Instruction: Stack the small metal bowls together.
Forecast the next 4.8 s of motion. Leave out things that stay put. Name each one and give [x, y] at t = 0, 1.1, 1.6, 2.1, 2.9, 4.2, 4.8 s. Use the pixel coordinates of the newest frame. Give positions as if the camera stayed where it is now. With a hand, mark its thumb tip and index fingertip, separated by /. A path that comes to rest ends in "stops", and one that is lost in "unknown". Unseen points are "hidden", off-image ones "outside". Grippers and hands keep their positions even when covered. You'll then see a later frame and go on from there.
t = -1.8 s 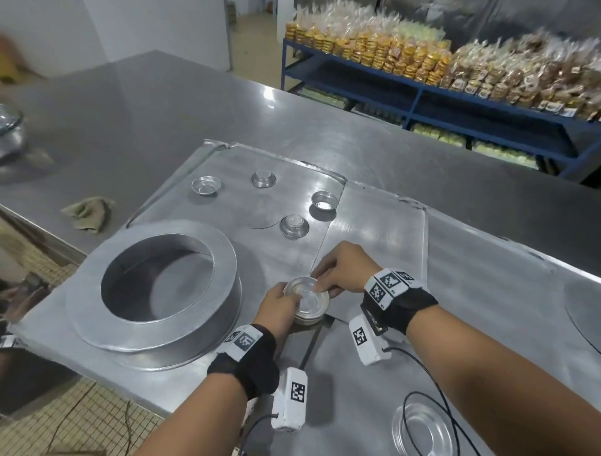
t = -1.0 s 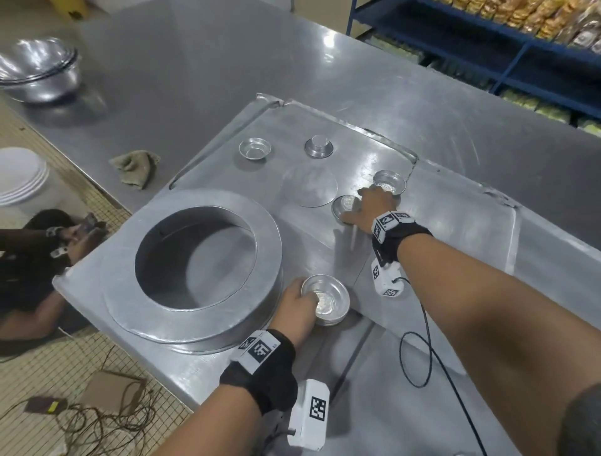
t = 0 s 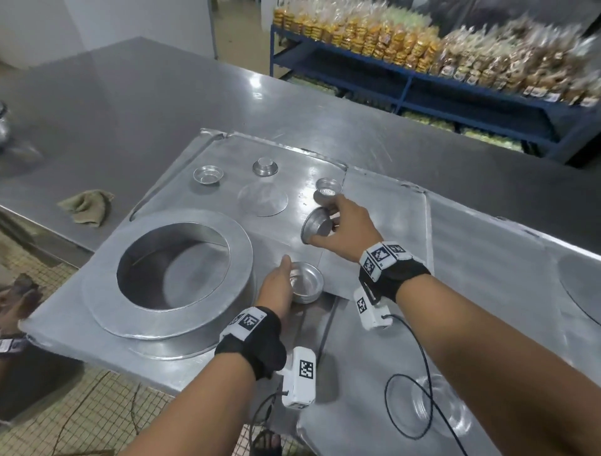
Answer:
stack of small metal bowls: [304, 282] [318, 321] [300, 298] [264, 212] [243, 194] [262, 221] [217, 205]
small metal bowl: [316, 226] [324, 315] [301, 292] [264, 206] [242, 189] hidden hidden
small metal bowl: [328, 188] [328, 188] [328, 188] [328, 188] [326, 188] [262, 213] [219, 203]
left hand: [289, 252]/[305, 269] [311, 329]/[322, 300] [292, 309]/[303, 284] [254, 217]/[266, 204] [232, 200]/[246, 193] [256, 224]/[265, 210] [210, 210]/[216, 199]
right hand: [307, 238]/[322, 207] [328, 350]/[345, 303] [317, 308]/[328, 280] [330, 212]/[334, 216] [335, 192]/[339, 195] [281, 208]/[274, 202] [242, 185]/[242, 186]

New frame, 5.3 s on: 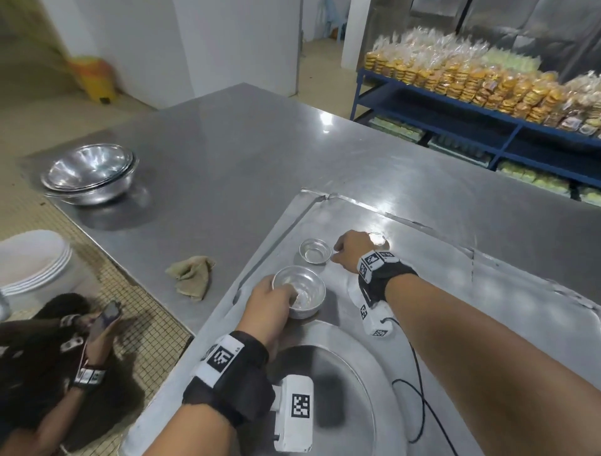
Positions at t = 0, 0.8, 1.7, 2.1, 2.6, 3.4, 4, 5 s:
stack of small metal bowls: [300, 291] [307, 292] [383, 362] [380, 352] [345, 307] [322, 281] [340, 299] outside
small metal bowl: [315, 251] [326, 241] [381, 343] [380, 343] [344, 301] [322, 279] [339, 294] hidden
small metal bowl: [377, 241] [377, 241] [377, 241] [377, 241] [377, 241] [371, 243] [390, 250] outside
left hand: [295, 296]/[300, 280] [305, 291]/[306, 283] [380, 350]/[378, 332] [377, 354]/[377, 331] [338, 313]/[344, 296] [316, 284]/[323, 274] [335, 302]/[340, 289] [528, 431]/[535, 440]
right hand: [332, 256]/[336, 252] [345, 245]/[341, 240] [413, 343]/[400, 330] [408, 341]/[400, 330] [385, 279]/[390, 276] [368, 246]/[386, 248] [382, 259]/[392, 230] outside

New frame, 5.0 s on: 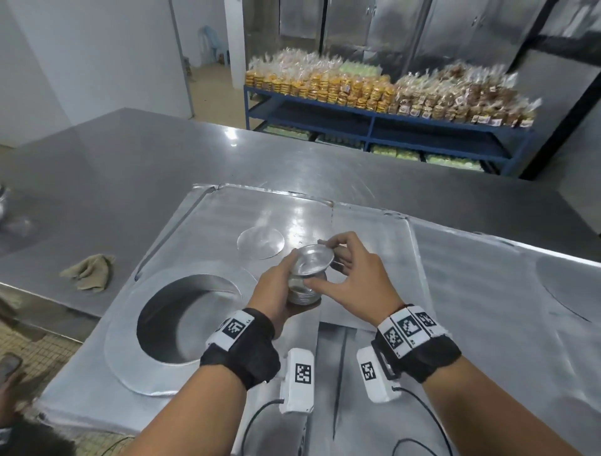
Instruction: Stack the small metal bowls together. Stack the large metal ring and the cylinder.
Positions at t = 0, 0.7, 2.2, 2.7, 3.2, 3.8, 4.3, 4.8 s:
stack of small metal bowls: [303, 289] [351, 311] [407, 381] [435, 343] [432, 266] [413, 200] [404, 201] [406, 199]
small metal bowl: [312, 260] [353, 305] hidden hidden hidden hidden hidden hidden
stack of small metal bowls: hidden hidden [466, 418] [503, 379] [486, 281] [445, 210] [431, 207] [428, 203]
left hand: [301, 252]/[315, 262] [343, 317]/[357, 303] [394, 386]/[410, 382] [426, 356]/[430, 345] [430, 276]/[428, 268] [409, 205]/[408, 200] [398, 206]/[398, 204] [403, 199]/[396, 199]
right hand: [306, 285]/[327, 250] [364, 310]/[367, 293] [474, 431]/[478, 428] [513, 388]/[513, 380] [490, 292]/[495, 288] [450, 219]/[450, 217] [432, 211]/[438, 214] [434, 207]/[438, 209]

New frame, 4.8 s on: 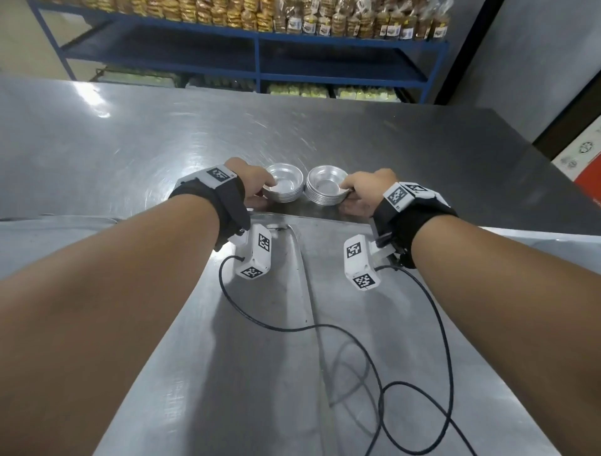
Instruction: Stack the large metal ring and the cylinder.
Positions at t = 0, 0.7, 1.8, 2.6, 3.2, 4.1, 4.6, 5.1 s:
left hand: [277, 184]/[267, 185] [517, 201]/[472, 208] unknown
right hand: [338, 190]/[347, 191] outside unknown

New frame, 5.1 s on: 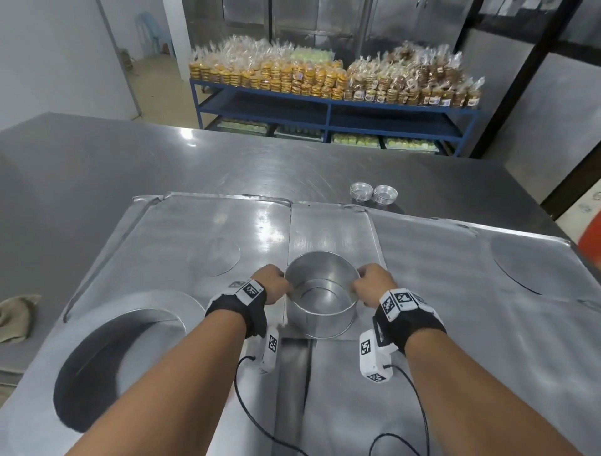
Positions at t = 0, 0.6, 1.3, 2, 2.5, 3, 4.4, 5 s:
metal cylinder pan: [321, 293] [326, 287] [326, 287] [326, 287] [326, 287] [326, 287] [327, 296] [359, 287]
flat metal disc: [215, 257] [215, 257] [211, 255] [229, 225] [305, 232] [324, 281] [328, 300] [359, 296]
left hand: [289, 292]/[286, 292] [208, 241]/[202, 228] [206, 262]/[204, 240] [226, 220]/[214, 207] [296, 219]/[288, 208] [298, 256]/[305, 257] [291, 294]/[291, 291] [322, 290]/[328, 286]
right hand: [354, 290]/[350, 287] [233, 249]/[250, 236] [210, 262]/[234, 241] [237, 218]/[250, 204] [317, 225]/[324, 206] [346, 272]/[345, 260] [357, 296]/[363, 299] [392, 296]/[391, 289]

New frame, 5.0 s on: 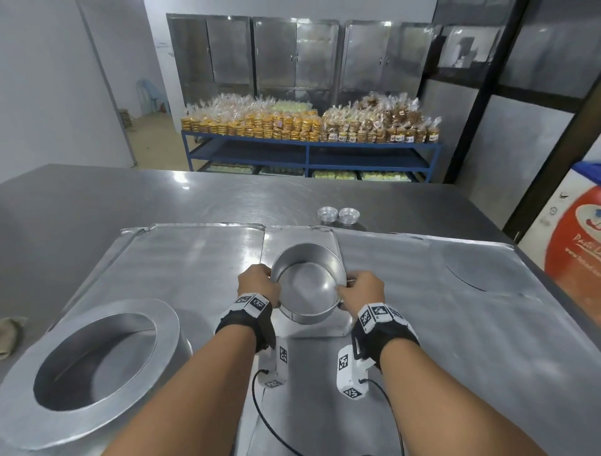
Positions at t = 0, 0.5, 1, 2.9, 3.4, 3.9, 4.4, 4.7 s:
metal cylinder pan: [308, 283] [364, 263] [409, 220] [387, 211] stops
flat metal disc: [307, 290] [364, 268] [411, 220] [388, 214] [392, 205] hidden hidden hidden
left hand: [274, 286]/[279, 282] [330, 270]/[333, 259] [388, 228]/[389, 214] [369, 204]/[371, 204] [363, 201]/[362, 203] [293, 219]/[291, 212] [114, 343]/[114, 332] [57, 401]/[21, 405]
right hand: [337, 289]/[337, 284] [396, 275]/[396, 266] [432, 228]/[432, 216] [401, 205]/[405, 209] [406, 204]/[409, 204] [341, 219]/[343, 217] [178, 315]/[190, 310] [139, 354]/[157, 348]

